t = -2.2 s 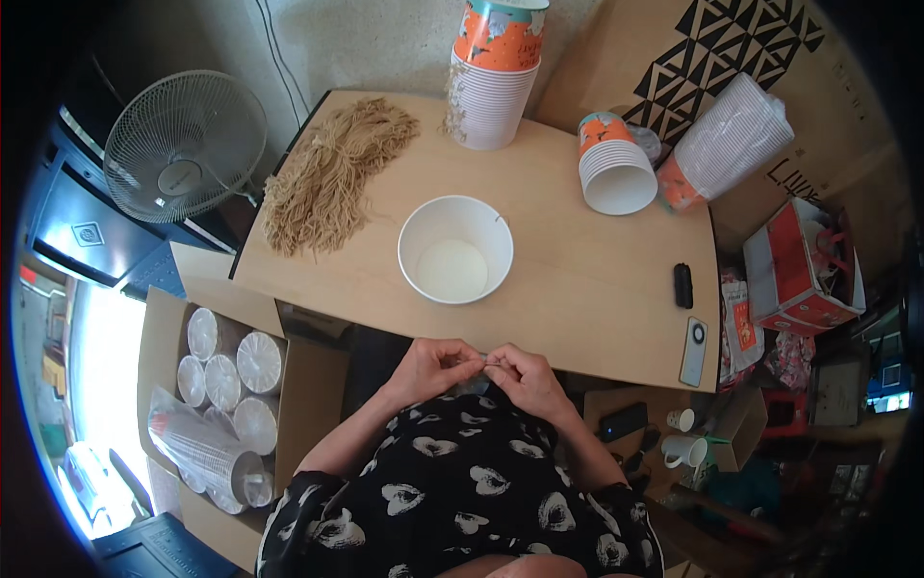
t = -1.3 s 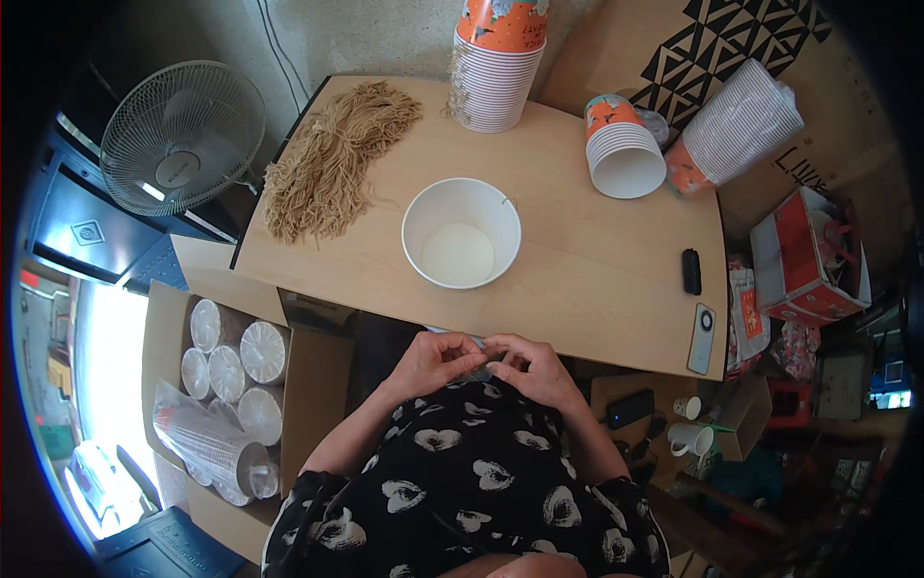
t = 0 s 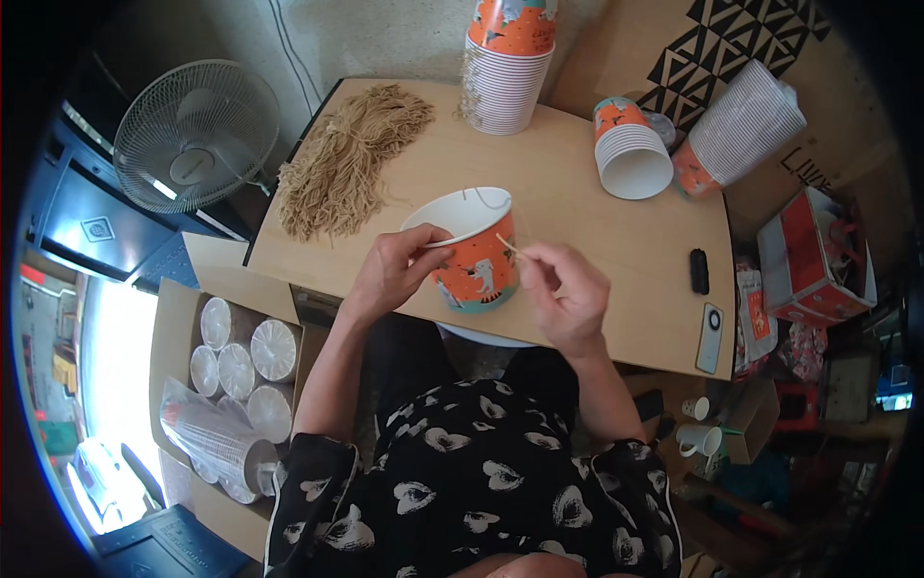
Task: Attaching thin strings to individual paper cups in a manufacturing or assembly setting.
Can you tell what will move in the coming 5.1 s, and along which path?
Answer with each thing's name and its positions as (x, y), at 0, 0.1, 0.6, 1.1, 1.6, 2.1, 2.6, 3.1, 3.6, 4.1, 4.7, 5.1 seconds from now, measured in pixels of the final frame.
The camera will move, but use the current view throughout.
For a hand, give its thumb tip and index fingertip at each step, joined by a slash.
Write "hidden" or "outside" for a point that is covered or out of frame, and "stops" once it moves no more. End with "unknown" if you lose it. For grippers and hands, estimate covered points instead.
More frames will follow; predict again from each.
orange patterned paper cup: (466, 249) (463, 255) (476, 247) (468, 244) (462, 246) (470, 251) (470, 237) (481, 249) (491, 253) (498, 237) (523, 259) (511, 227)
thin tan string: (510, 247) (495, 256) (482, 258) (485, 261) (492, 284) (517, 286) (477, 212) (494, 254) (509, 261) (528, 255) (522, 240) (520, 235)
left hand: (443, 254)/(443, 246) (442, 253)/(445, 243) (450, 261)/(453, 255) (460, 268)/(463, 257) (484, 286)/(487, 281) (468, 297)/(468, 294) (472, 269)/(482, 270) (487, 271)/(506, 269) (508, 257)/(530, 261) (516, 253)/(529, 253) (504, 245)/(512, 248) (509, 241)/(514, 243)
right hand: (522, 261)/(526, 255) (507, 267)/(512, 263) (493, 269)/(497, 265) (492, 270)/(498, 269) (497, 289)/(502, 286) (557, 278)/(550, 262) (484, 264)/(452, 254) (532, 248)/(525, 236) (543, 259)/(546, 252) (547, 253)/(547, 250) (537, 230)/(539, 231) (537, 233)/(535, 237)

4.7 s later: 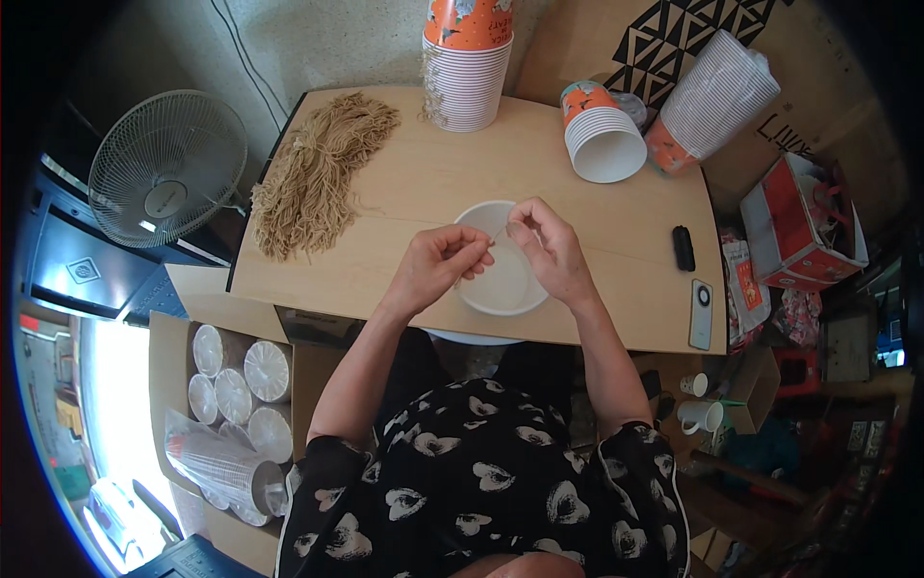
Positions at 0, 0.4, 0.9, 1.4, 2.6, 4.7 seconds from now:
orange patterned paper cup: (501, 257) (486, 226) (490, 231) (490, 231) (495, 242) (504, 263)
thin tan string: (498, 238) (496, 234) (498, 241) (498, 236) (497, 238) (502, 268)
left hand: (481, 245)/(489, 248) (486, 240)/(491, 242) (488, 248)/(488, 240) (485, 248)/(487, 240) (475, 247)/(475, 245) (495, 274)/(492, 267)
right hand: (512, 227)/(515, 228) (513, 230)/(512, 234) (504, 234)/(504, 238) (506, 230)/(504, 232) (520, 215)/(513, 211) (509, 266)/(501, 262)

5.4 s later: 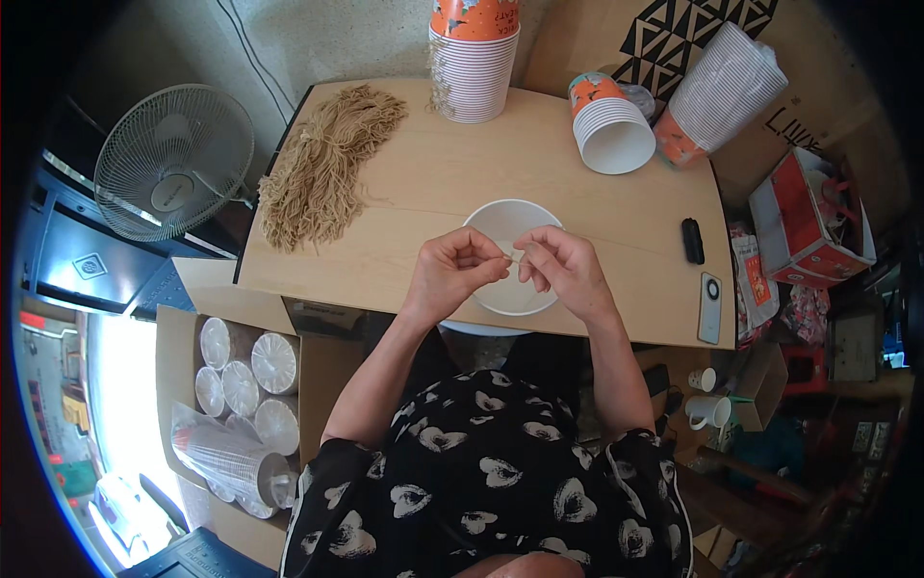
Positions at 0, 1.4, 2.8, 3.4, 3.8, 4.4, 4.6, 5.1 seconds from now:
orange patterned paper cup: (514, 256) (514, 259) (617, 61) outside outside outside (474, 1) (474, 1)
left hand: (504, 265)/(497, 258) (498, 266)/(503, 238) (532, 57)/(539, 45) outside outside outside (502, 4)/outside (616, 128)/(620, 117)
right hand: (527, 249)/(518, 250) (531, 256)/(530, 254) (653, 233)/(657, 216) (609, 274)/(606, 273) (609, 276)/(606, 274) stops

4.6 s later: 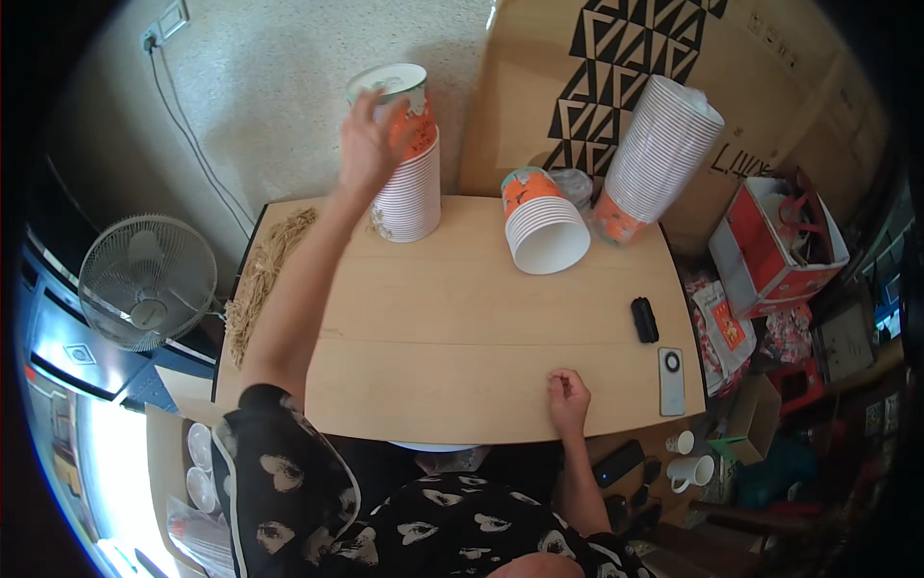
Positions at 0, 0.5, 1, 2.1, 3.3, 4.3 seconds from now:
orange patterned paper cup: (550, 246) (555, 245) (552, 250) (460, 343) (417, 351) (417, 351)
thin tan string: hidden hidden hidden hidden (416, 464) (460, 442)
left hand: (410, 127)/(409, 106) (548, 228)/(550, 216) (539, 248)/(552, 231) (417, 323)/(405, 324) (408, 448)/(405, 448) (445, 460)/(445, 446)
right hand: (554, 378)/(553, 375) (552, 381)/(550, 377) (552, 381)/(550, 378) (558, 373)/(555, 371) (401, 431)/(393, 437) (478, 423)/(471, 431)

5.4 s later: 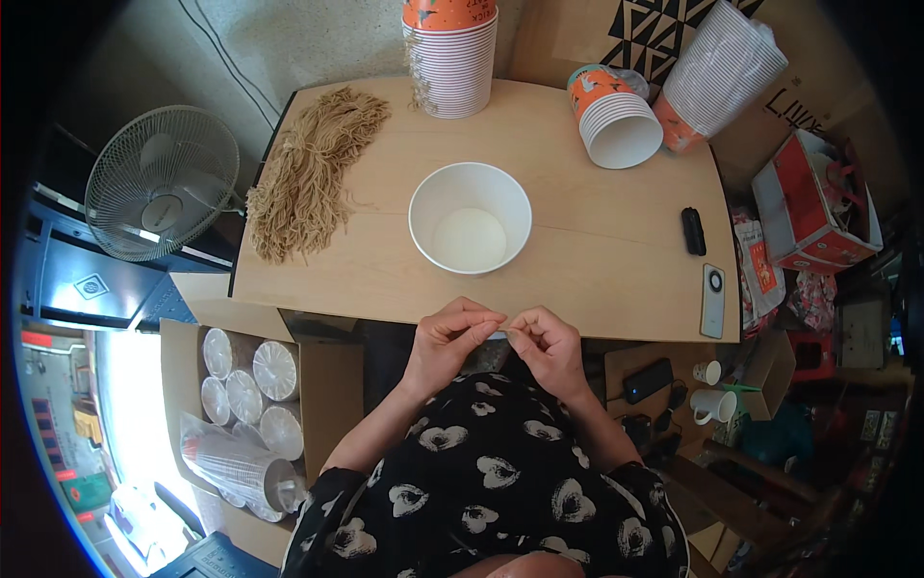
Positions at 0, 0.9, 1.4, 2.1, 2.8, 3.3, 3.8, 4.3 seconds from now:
orange patterned paper cup: (469, 218) (464, 226) (469, 228) (489, 230) (452, 221) stops
thin tan string: (504, 328) (498, 253) (505, 272) (524, 280) (532, 263) (560, 273) (554, 274) (550, 270)
left hand: (492, 327)/(499, 317) (471, 261)/(472, 250) (494, 280)/(499, 267) (515, 289)/(518, 277) (481, 275)/(479, 255) (557, 264)/(554, 285) (549, 262)/(539, 276) (530, 268)/(535, 269)
right hand: (510, 332)/(514, 332) (506, 265)/(509, 261) (510, 274)/(512, 271) (533, 272)/(535, 267) (582, 262)/(576, 264) (580, 270)/(574, 269) (573, 265)/(567, 265) (564, 261)/(563, 265)

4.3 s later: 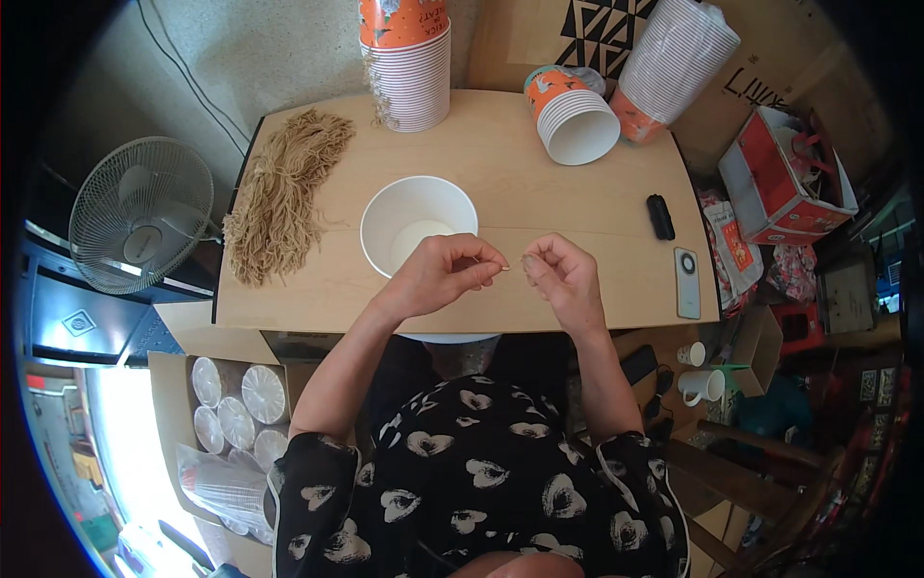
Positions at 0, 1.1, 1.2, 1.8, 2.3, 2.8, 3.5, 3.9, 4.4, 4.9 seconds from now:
thin tan string: (514, 267) (496, 261) (491, 262) (490, 263) (492, 265) (493, 270) (492, 274) stops
left hand: (494, 267)/(499, 268) (474, 259)/(478, 257) (472, 257)/(478, 252) (479, 266)/(482, 259) (482, 270)/(484, 262) (482, 271)/(486, 267) (481, 280)/(481, 275) (483, 285)/(482, 279) (484, 290)/(480, 285) (479, 286)/(481, 270)
right hand: (526, 257)/(526, 261) (509, 258)/(509, 254) (498, 270)/(503, 260) (494, 269)/(496, 264) (494, 268)/(496, 268) (505, 266)/(495, 269) (497, 272)/(490, 265) (496, 281)/(492, 273) (503, 275)/(496, 273) (499, 273)/(496, 276)

